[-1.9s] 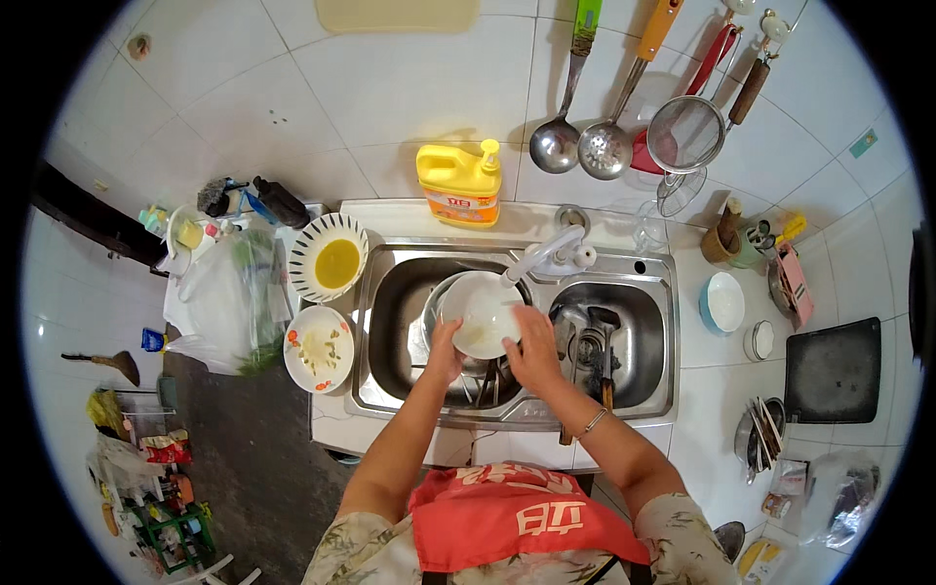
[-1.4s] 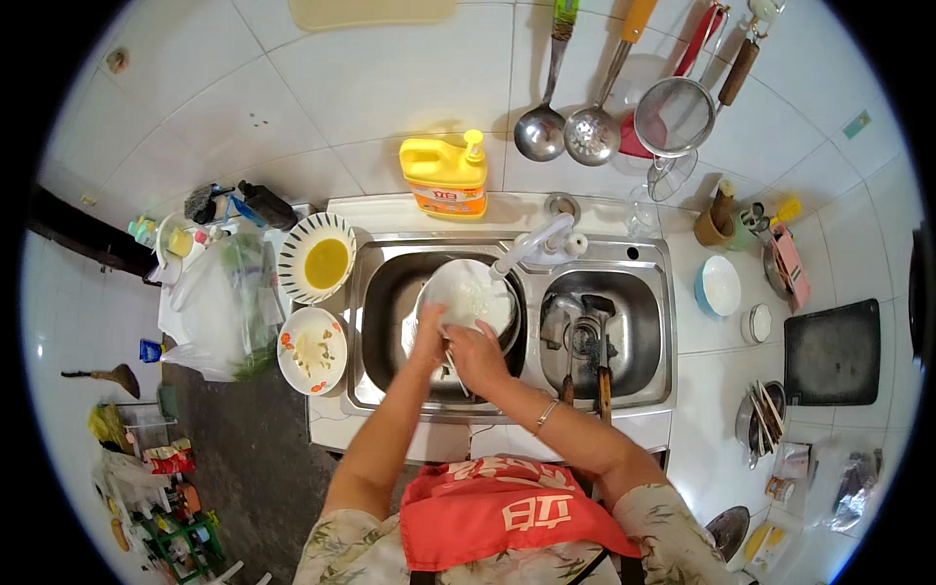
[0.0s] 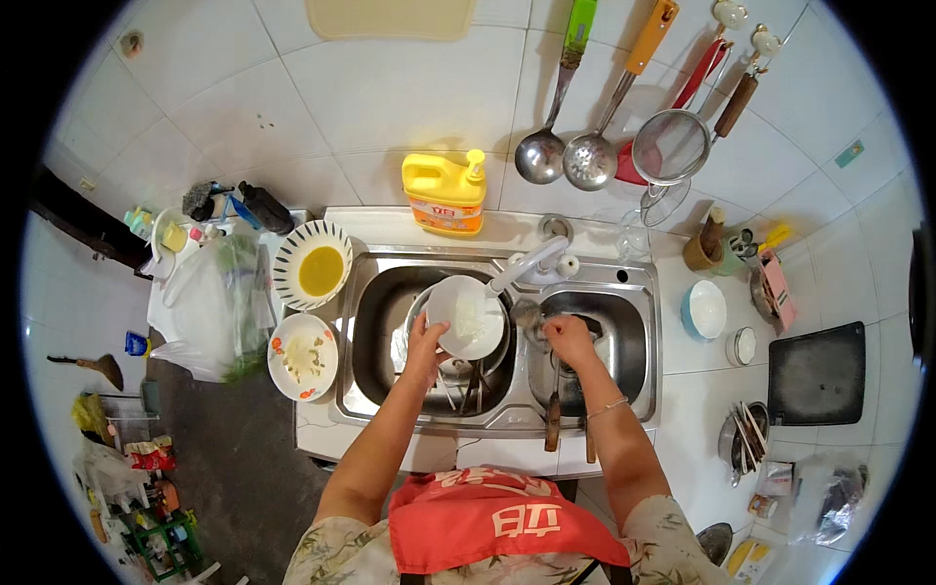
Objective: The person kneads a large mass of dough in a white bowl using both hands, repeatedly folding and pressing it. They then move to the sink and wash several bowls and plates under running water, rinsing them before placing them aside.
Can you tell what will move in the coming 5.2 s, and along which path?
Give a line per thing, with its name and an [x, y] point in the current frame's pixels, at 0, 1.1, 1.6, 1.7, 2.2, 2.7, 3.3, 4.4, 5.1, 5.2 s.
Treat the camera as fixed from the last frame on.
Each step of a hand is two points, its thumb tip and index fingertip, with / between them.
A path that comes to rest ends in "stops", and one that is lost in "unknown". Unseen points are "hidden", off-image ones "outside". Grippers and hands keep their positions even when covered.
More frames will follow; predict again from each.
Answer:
white ceramic bowl with floral print: [464, 317] [461, 315] [459, 340] [456, 335] [466, 347] [465, 329] [483, 331] [471, 335] [482, 332] [481, 330]
gray dishcloth: [529, 317] [454, 353] [462, 351] [471, 347] [485, 321] [461, 304] [489, 296] [459, 308] hidden hidden
left hand: [445, 325]/[439, 310] [442, 322]/[452, 322] [435, 330]/[451, 333] [433, 327]/[448, 331] [433, 323]/[463, 327] [451, 321]/[459, 326] [463, 326]/[470, 334] stops
right hand: [548, 324]/[546, 326] [466, 372]/[456, 354] [488, 383]/[466, 369] [490, 379]/[469, 363] [478, 340]/[475, 336] [468, 325]/[472, 304] [491, 294]/[481, 297] [468, 317]/[463, 290] [517, 275]/[527, 270] [517, 273]/[526, 266]

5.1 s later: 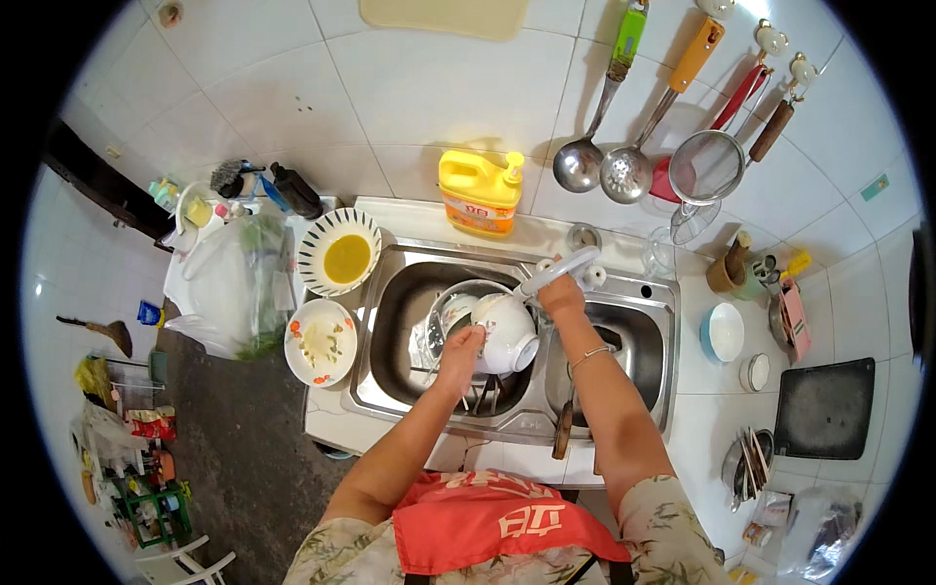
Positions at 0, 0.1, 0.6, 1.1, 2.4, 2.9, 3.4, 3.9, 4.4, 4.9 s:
left hand: [480, 328]/[489, 333] [477, 326]/[488, 330] [476, 322]/[484, 322] [476, 323]/[484, 320] [463, 324]/[469, 321] [468, 324]/[474, 323] [473, 320]/[480, 319] [474, 320]/[484, 321] [468, 324]/[477, 324] [464, 322]/[475, 322]
right hand: [543, 279]/[552, 275] [543, 278]/[552, 271] [591, 284]/[607, 269] [586, 281]/[605, 273] [533, 271]/[548, 258] [534, 274]/[548, 260] [582, 286]/[597, 270] [583, 284]/[601, 276] [536, 274]/[550, 261] [538, 274]/[551, 257]

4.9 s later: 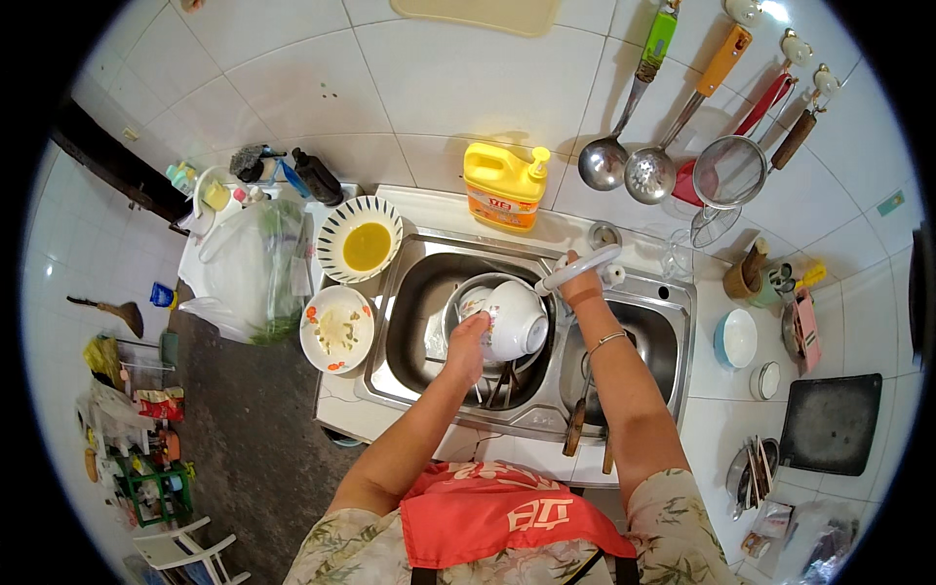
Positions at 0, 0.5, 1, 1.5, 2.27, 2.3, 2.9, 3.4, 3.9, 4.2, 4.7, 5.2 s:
white ceramic bowl with floral print: [513, 320] [515, 321] [520, 320] [516, 320] [507, 328] [507, 332] [535, 333] [525, 323] [505, 318] [487, 313] [493, 311] [506, 323]
gray dishcloth: hidden hidden hidden [538, 298] [501, 301] [492, 313] hidden hidden [517, 284] [514, 321] [526, 311] [517, 287]
left hand: [482, 314]/[493, 314] [487, 315]/[493, 316] [492, 314]/[499, 316] [494, 318]/[501, 325] [491, 327]/[497, 331] [494, 331]/[499, 337] [525, 313]/[524, 293] [495, 319]/[506, 308] [482, 310]/[493, 313] [451, 314]/[466, 305] [460, 312]/[474, 305] [492, 319]/[500, 314]
right hand: [557, 270]/[571, 254] [560, 270]/[567, 256] [555, 289]/[558, 282] [530, 291]/[522, 283] [519, 308]/[517, 289] [512, 310]/[511, 290] [555, 307]/[551, 316] [562, 295]/[550, 297] [514, 307]/[521, 283] [505, 357]/[511, 326] [518, 340]/[521, 314] [520, 317]/[511, 292]

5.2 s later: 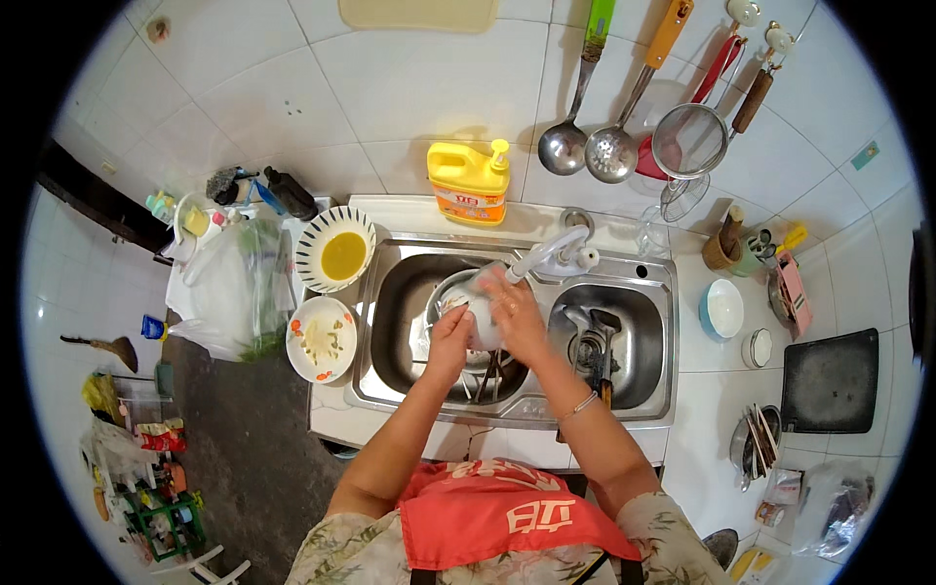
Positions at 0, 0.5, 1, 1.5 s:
gray dishcloth: [490, 279] [481, 303] [510, 297] hidden
right hand: [495, 308]/[484, 285] [496, 330]/[480, 307] [507, 296]/[498, 279] [537, 278]/[519, 286]

